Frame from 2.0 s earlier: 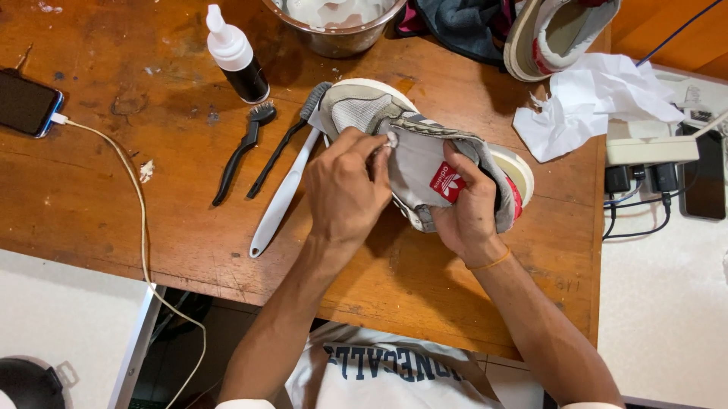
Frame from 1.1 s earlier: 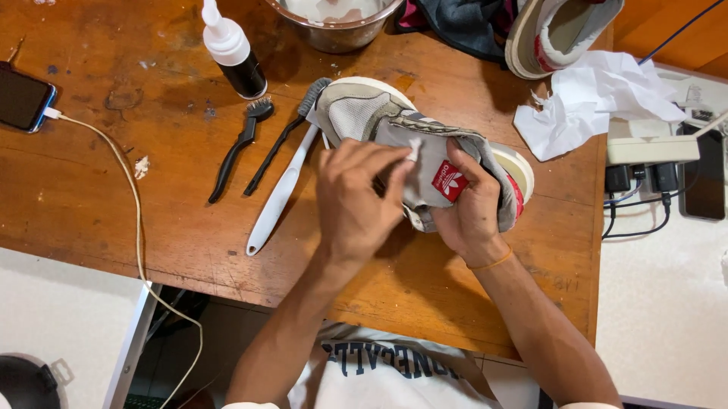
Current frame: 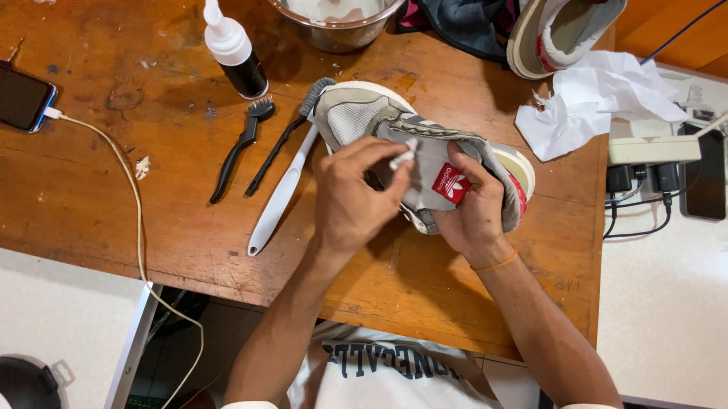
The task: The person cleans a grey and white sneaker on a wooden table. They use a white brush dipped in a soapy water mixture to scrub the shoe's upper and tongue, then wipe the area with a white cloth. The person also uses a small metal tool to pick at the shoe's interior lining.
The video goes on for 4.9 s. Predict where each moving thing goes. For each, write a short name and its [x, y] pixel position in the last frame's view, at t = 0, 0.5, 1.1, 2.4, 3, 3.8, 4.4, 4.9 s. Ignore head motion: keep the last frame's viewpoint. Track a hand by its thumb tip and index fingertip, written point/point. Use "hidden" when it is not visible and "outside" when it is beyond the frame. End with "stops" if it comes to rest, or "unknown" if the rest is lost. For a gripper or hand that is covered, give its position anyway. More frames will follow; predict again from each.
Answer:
grey and white sneaker with red tongue label: [423, 159] [424, 157] [422, 139] [413, 135] [423, 161] stops
left hand: [407, 171]/[407, 157] [400, 152]/[404, 134] [445, 167]/[459, 154] [451, 163]/[470, 166] [401, 167]/[413, 159] [387, 172]/[392, 163] [438, 197]/[449, 189] [448, 203]/[468, 195]
right hand: [451, 151]/[436, 145] [434, 169]/[440, 165] [493, 140]/[445, 141] [454, 189]/[443, 176] [466, 179]/[451, 176] [436, 164]/[439, 148] [450, 155]/[435, 151] [464, 152]/[438, 157]

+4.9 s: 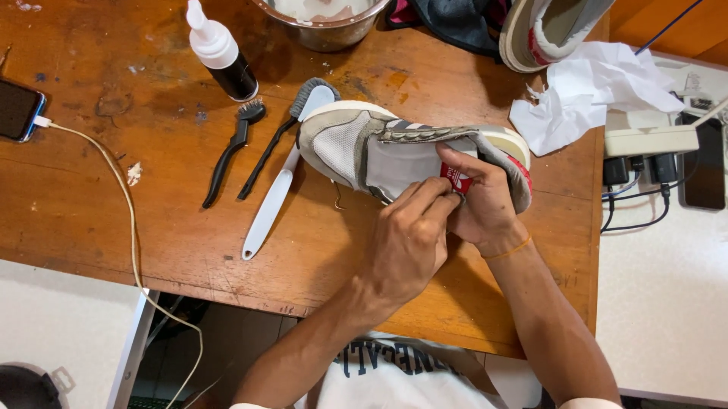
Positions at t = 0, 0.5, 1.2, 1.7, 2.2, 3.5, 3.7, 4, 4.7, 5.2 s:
grey and white sneaker with red tongue label: [412, 161] [416, 164] [416, 163] [421, 162] [424, 163] [419, 144] [420, 150] [418, 152] [431, 182] [413, 195]
small white wad of cloth: hidden hidden [389, 155] [409, 164] [401, 157] [460, 161] [468, 180] [334, 157] [325, 192] [325, 192]
left hand: [438, 209]/[459, 200] [386, 188]/[400, 188] [379, 168]/[387, 160] [403, 166]/[412, 158] [389, 164]/[404, 154] [449, 172]/[464, 168] [456, 190]/[473, 189] [318, 171]/[328, 158] [277, 155]/[266, 141] [272, 146]/[256, 150]
right hand: [456, 154]/[430, 159] [443, 153]/[423, 150] [448, 151]/[431, 148] [447, 150]/[431, 143] [448, 143]/[425, 141] [469, 135]/[434, 141] [473, 138]/[436, 140] [469, 139]/[431, 126] [481, 152]/[486, 152] [442, 171]/[427, 169]

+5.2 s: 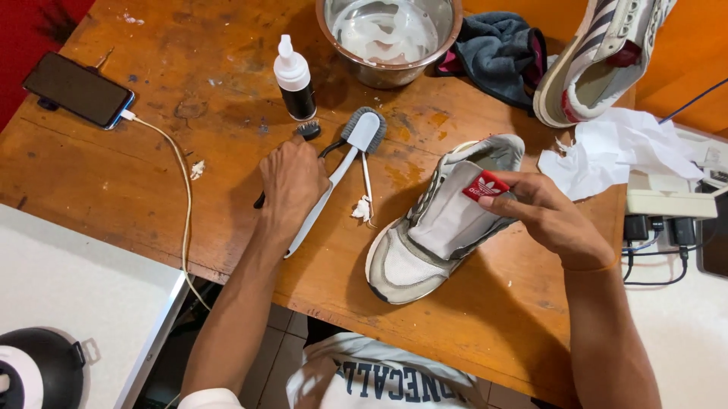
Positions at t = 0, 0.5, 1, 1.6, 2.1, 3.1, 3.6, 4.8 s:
grey and white sneaker with red tongue label: [447, 219] [452, 224] [452, 217] [463, 216] [459, 196] [462, 194] [445, 181] [459, 202]
white long-handled scrub brush: [334, 180] [347, 163] [349, 160] [434, 204] [447, 178] [459, 184] [457, 194] [434, 170]
left hand: [321, 162]/[306, 164] [367, 196]/[357, 188] [351, 173]/[338, 166] [430, 222]/[447, 192] [437, 194]/[449, 160] [451, 205]/[467, 173] [453, 212]/[467, 181] [430, 191]/[437, 169]
right hand: [477, 201]/[463, 198] [477, 197]/[466, 192] [487, 206]/[474, 172] [498, 187]/[484, 153] [492, 187]/[479, 161] [495, 183]/[477, 174] [493, 186]/[477, 167] [502, 191]/[488, 158]

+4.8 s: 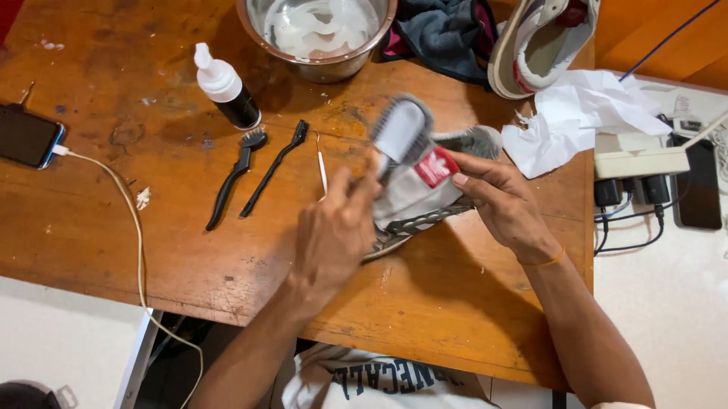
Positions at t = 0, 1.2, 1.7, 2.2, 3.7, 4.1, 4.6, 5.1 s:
grey and white sneaker with red tongue label: [412, 199] [399, 213] [423, 217] [427, 216] [421, 213] [431, 214] stops
white long-handled scrub brush: [375, 173] [284, 108] stops
left hand: [375, 195]/[381, 170] [321, 223]/[324, 209] [427, 200]/[436, 179] [422, 198]/[437, 188] [421, 190]/[424, 180] [429, 195]/[438, 190] [430, 203]/[440, 194] [431, 200]/[437, 198]
right hand: [453, 181]/[436, 149] [442, 203]/[424, 174] [443, 189]/[420, 172] [443, 185]/[419, 169] [449, 185]/[428, 167] [445, 186]/[422, 166] [440, 199]/[418, 167] [439, 201]/[417, 170]

